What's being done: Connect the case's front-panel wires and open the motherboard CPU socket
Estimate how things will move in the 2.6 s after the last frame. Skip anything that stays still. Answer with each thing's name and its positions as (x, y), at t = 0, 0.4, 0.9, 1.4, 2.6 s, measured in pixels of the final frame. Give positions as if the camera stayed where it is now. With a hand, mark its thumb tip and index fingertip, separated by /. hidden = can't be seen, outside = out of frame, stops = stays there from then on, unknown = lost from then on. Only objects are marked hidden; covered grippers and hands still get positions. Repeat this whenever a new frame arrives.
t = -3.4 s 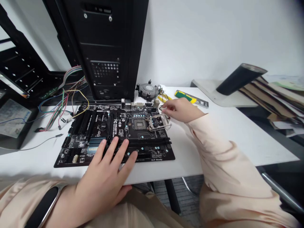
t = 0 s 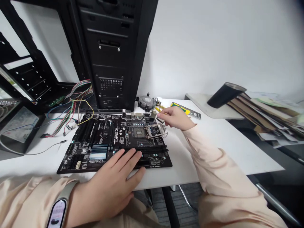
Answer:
metal CPU socket load plate: (154, 131) (154, 130) (146, 129) (137, 132) (139, 132)
thin metal CPU socket lever: (161, 125) (161, 127) hidden hidden (155, 127)
right hand: (156, 114)/(160, 120) (155, 115)/(156, 121) (142, 135)/(137, 121) (137, 137)/(136, 131) (153, 113)/(154, 126)

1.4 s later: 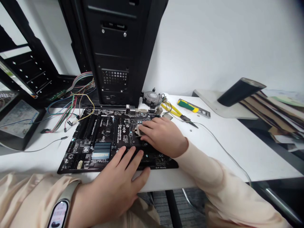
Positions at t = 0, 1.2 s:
right hand: (141, 136)/(139, 129) (161, 110)/(160, 124)

